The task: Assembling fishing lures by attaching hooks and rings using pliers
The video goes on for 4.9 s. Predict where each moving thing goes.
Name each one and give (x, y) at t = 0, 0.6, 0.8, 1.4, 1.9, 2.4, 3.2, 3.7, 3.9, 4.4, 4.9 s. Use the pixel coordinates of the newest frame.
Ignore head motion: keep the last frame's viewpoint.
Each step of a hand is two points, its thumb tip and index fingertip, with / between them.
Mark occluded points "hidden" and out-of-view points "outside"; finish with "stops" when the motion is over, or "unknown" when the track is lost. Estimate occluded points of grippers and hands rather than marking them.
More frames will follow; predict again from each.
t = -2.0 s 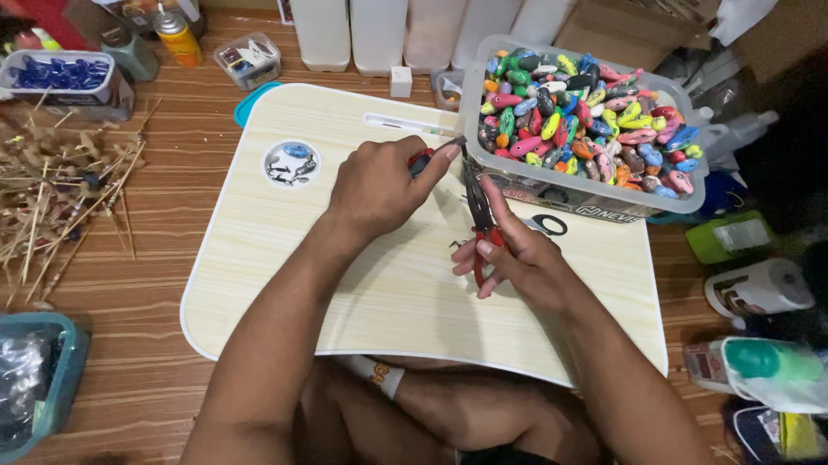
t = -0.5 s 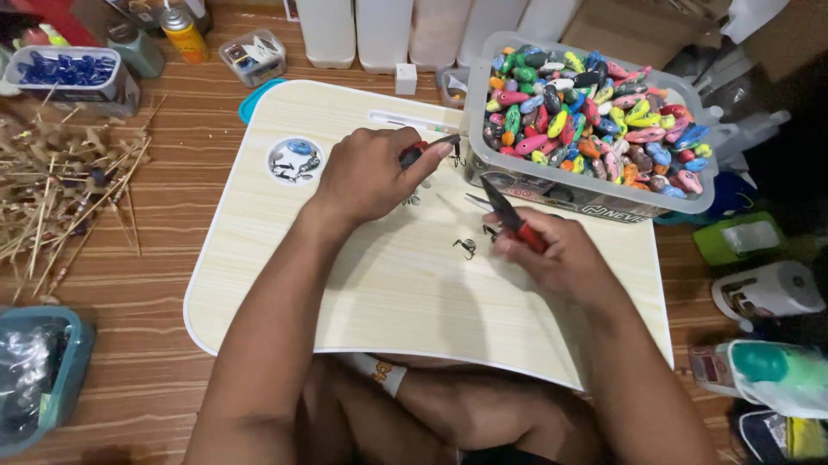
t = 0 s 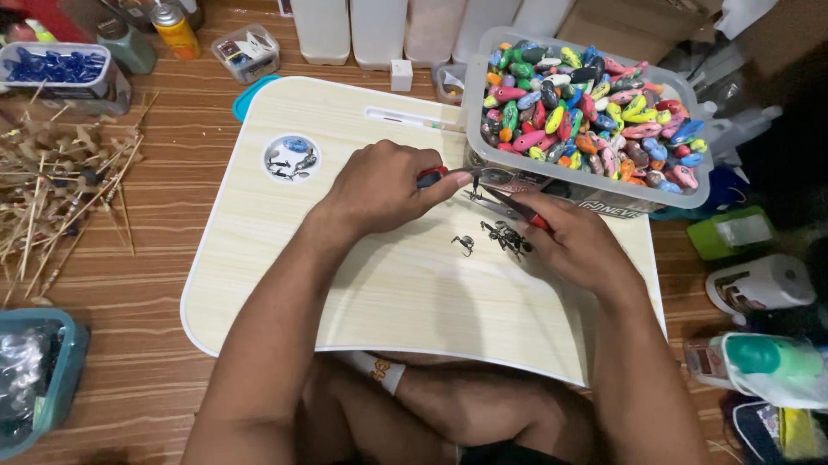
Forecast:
red-handled pliers: (524, 212) (518, 216) (520, 216) (541, 200) (569, 213) (566, 185) (535, 205) (535, 210) (533, 211) (526, 215) (522, 219)
blue-and-red-handled pliers: (436, 176) (440, 183) (441, 182) (439, 164) (456, 192) (467, 175) (468, 171) (470, 183) stops
black hook with ring: (475, 190) (476, 195) (479, 195) (476, 172) (507, 192) (504, 205) (490, 175) (494, 182) (495, 186) (489, 186) (489, 191)
left hand: (459, 181)/(430, 186) (463, 187)/(435, 194) (466, 188)/(436, 197) (463, 163)/(432, 183) (484, 191)/(458, 206) (488, 190)/(486, 205) (483, 188)/(497, 160) (481, 199)/(499, 165) (483, 201)/(503, 170) (478, 203)/(502, 173) (477, 200)/(499, 184)
right hand: (530, 234)/(512, 202) (528, 237)/(507, 211) (533, 238)/(513, 215) (518, 211)/(516, 189) (521, 202)/(522, 195) (533, 189)/(531, 198) (541, 232)/(530, 198) (539, 233)/(527, 202) (538, 238)/(526, 207) (528, 239)/(513, 212) (521, 243)/(514, 238)

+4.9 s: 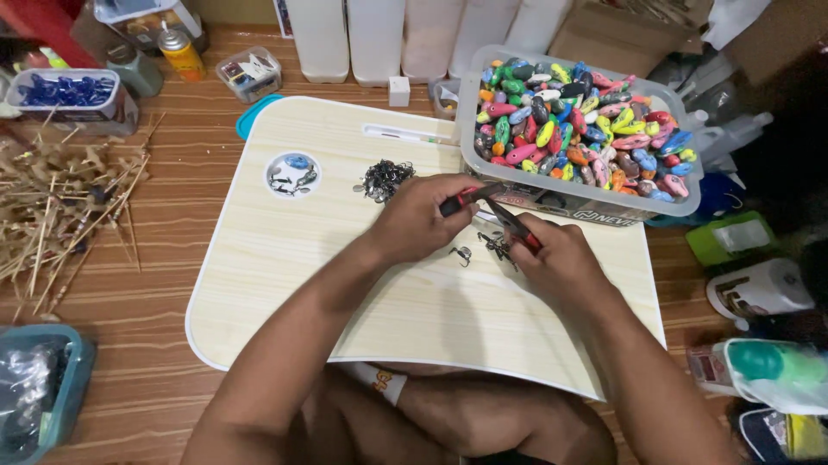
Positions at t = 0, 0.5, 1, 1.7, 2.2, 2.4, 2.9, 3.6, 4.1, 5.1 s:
red-handled pliers: (515, 227) (531, 216) (513, 211) (479, 241) (554, 226) (555, 227) (547, 223) (519, 205) (490, 223) (537, 207)
blue-and-red-handled pliers: (466, 199) (403, 171) (409, 171) (423, 166) (471, 203) (474, 204) (466, 205) (418, 166) (421, 166) (453, 209)
black hook with ring: (462, 254) (462, 254) (462, 254) (462, 254) (514, 199) (515, 199) (507, 201) (451, 164) (457, 163) (487, 217)
left hand: (470, 211)/(491, 194) (391, 185)/(405, 167) (404, 185)/(412, 171) (433, 182)/(438, 174) (480, 216)/(481, 224) (486, 215)/(481, 227) (476, 212)/(471, 214) (432, 166)/(411, 175) (440, 165)/(414, 178) (467, 216)/(442, 209)
right hand: (515, 250)/(508, 246) (524, 232)/(513, 204) (489, 248)/(491, 232) (479, 262)/(484, 250) (520, 213)/(526, 220) (522, 211)/(525, 219) (512, 210)/(517, 219) (501, 225)/(495, 194) (483, 245)/(486, 188) (501, 218)/(512, 202)

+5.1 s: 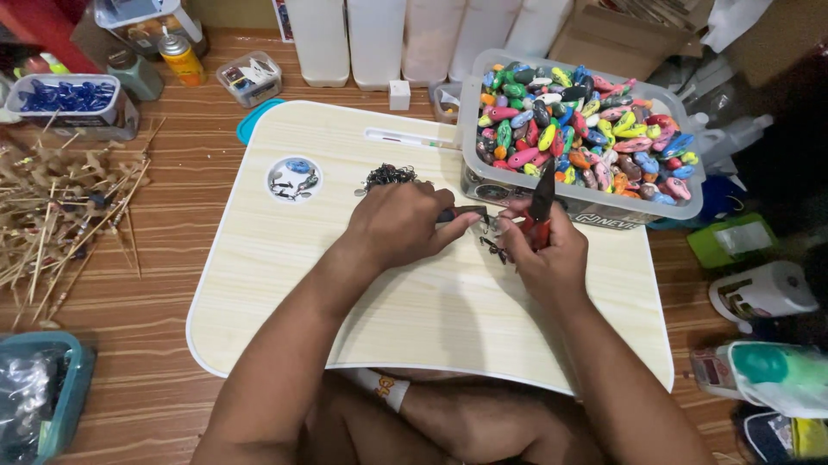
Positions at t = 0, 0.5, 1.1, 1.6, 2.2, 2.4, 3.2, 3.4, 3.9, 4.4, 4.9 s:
red-handled pliers: (540, 211) (530, 221) (528, 222) (517, 217) (509, 233) (509, 235) (512, 235) (513, 232) (500, 217) (482, 224) (491, 223)
blue-and-red-handled pliers: (454, 213) (451, 208) (452, 208) (428, 188) (432, 207) (432, 208) (437, 204) (440, 200) (419, 169) (431, 178) (440, 181)
black hook with ring: (489, 221) (488, 215) (490, 213) (465, 196) (461, 220) (462, 221) (464, 220) (468, 214) (454, 167) (463, 173) (473, 171)
left hand: (468, 220)/(443, 213) (469, 213)/(446, 213) (470, 213)/(447, 214) (449, 194)/(422, 191) (446, 217)/(423, 211) (447, 219)/(423, 211) (454, 216)/(431, 207) (457, 206)/(435, 203) (440, 164)/(418, 177) (454, 172)/(431, 192) (462, 177)/(439, 194)
right hand: (503, 222)/(514, 206) (490, 230)/(497, 225) (493, 228)/(499, 224) (508, 238)/(504, 209) (526, 249)/(513, 234) (525, 251)/(514, 238) (525, 253)/(525, 250) (523, 249)/(511, 242) (498, 241)/(491, 185) (482, 247)/(483, 187) (492, 236)/(491, 184)

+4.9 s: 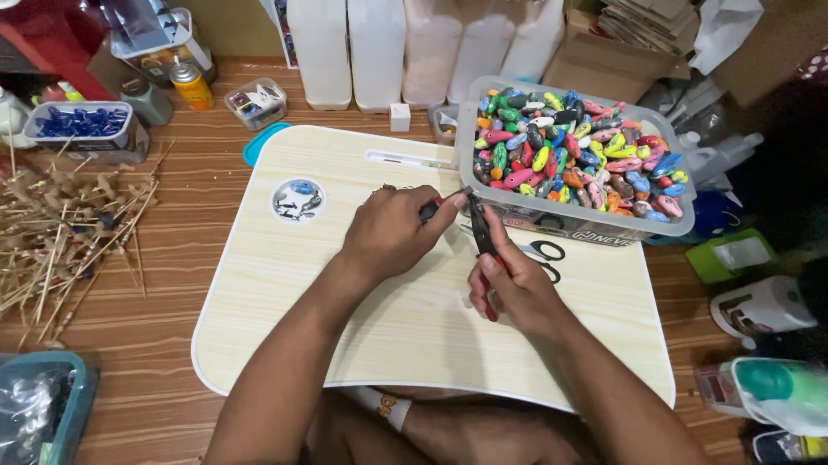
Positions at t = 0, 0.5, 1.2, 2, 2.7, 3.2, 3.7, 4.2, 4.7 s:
red-handled pliers: (485, 245) (490, 249) (503, 239) (523, 226) (532, 223) (528, 236) (515, 246) (520, 238) (528, 228)
blue-and-red-handled pliers: (435, 207) (439, 204) (421, 196) (425, 204) (375, 190) (455, 233) (479, 265) (477, 248) (471, 235)
small bunch of black hooks: (494, 269) (494, 269) (494, 269) (494, 269) (494, 269) (494, 269) (494, 269) (494, 269) (505, 252)
left hand: (455, 203)/(434, 219) (463, 203)/(434, 216) (442, 193)/(417, 202) (447, 204)/(423, 216) (384, 196)/(355, 206) (450, 247)/(453, 238) (473, 266)/(472, 255) (469, 258)/(477, 247) (490, 249)/(493, 237)
right hand: (487, 258)/(484, 207) (496, 255)/(490, 203) (495, 267)/(488, 222) (504, 239)/(498, 208) (512, 240)/(510, 214) (524, 263)/(527, 261) (518, 277)/(522, 274) (520, 267)/(525, 267) (508, 266)/(509, 256)

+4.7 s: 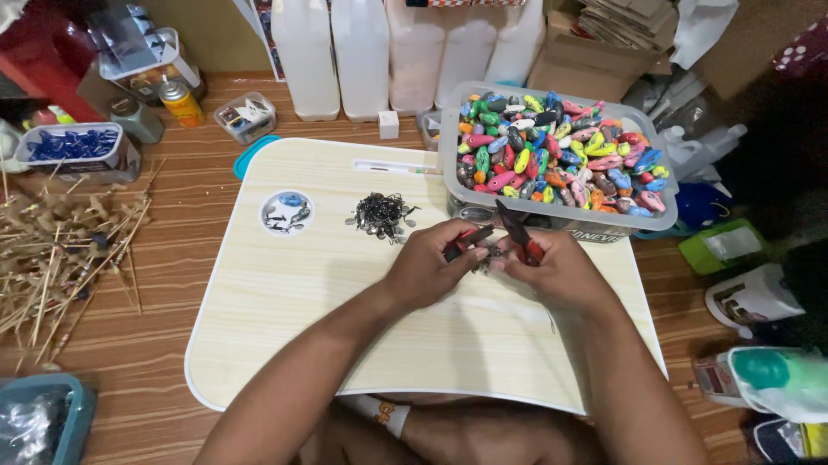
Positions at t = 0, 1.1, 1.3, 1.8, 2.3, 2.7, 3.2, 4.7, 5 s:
red-handled pliers: (519, 232) (536, 247) (541, 252) (541, 256) (516, 263) (517, 258) (528, 231) (520, 229) (511, 237)
blue-and-red-handled pliers: (462, 243) (450, 226) (450, 233) (450, 232) (445, 222) (438, 218) (391, 188) (455, 244) (449, 239)
small bunch of black hooks: (492, 260) (479, 293) (479, 293) (479, 293) (479, 293) (479, 293) (479, 293) (477, 257) (472, 261)
black hook with ring: hidden (487, 230) (491, 229) (493, 227) (474, 243) (465, 243) hidden hidden hidden
left hand: (481, 256)/(483, 243) (465, 233)/(465, 232) (464, 237)/(467, 242) (468, 239)/(464, 240) (468, 233)/(464, 234) (460, 225)/(457, 225) (394, 198)/(388, 188) (466, 256)/(470, 252) (469, 249)/(470, 244)
right hand: (501, 271)/(502, 261) (501, 242)/(504, 242) (505, 240)/(508, 241) (506, 242)/(511, 243) (481, 253)/(486, 251) (478, 255)/(486, 248) (494, 241)/(501, 228) (499, 256)/(498, 245) (490, 268)/(493, 260)

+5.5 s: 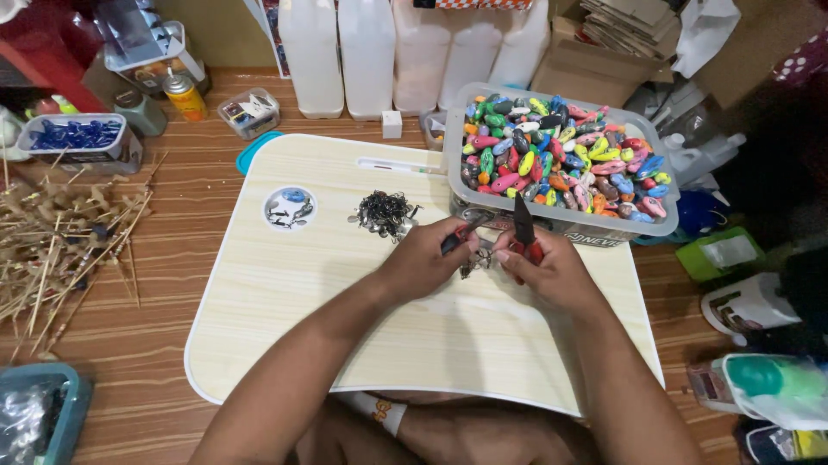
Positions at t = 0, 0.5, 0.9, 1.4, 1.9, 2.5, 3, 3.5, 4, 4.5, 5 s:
red-handled pliers: (525, 231) (535, 227) (537, 238) (534, 236) (531, 229) (531, 229) (540, 244) (536, 262) (531, 263) (496, 238) (483, 249)
blue-and-red-handled pliers: (459, 236) (461, 239) (462, 235) (449, 214) (450, 230) (452, 232) (453, 226) (466, 232) (462, 235) (409, 197) (412, 203)
black hook with ring: hidden (499, 250) (492, 252) (486, 242) (485, 242) (485, 245) (492, 237) (502, 231) (498, 233) (442, 197) (447, 207)
left hand: (475, 248)/(475, 243) (470, 255)/(474, 242) (484, 246)/(486, 248) (472, 237)/(471, 225) (476, 245)/(476, 234) (474, 243)/(476, 233) (467, 237)/(469, 228) (469, 241)/(473, 248) (469, 242)/(464, 243) (421, 201)/(399, 205) (428, 207)/(408, 211)
right hand: (500, 259)/(499, 252) (508, 251)/(510, 242) (504, 257)/(507, 243) (500, 255)/(506, 237) (507, 241)/(496, 236) (503, 250)/(498, 253) (504, 242)/(509, 243) (511, 243)/(512, 250) (506, 242)/(507, 252) (481, 252)/(470, 228) (479, 273)/(477, 215)

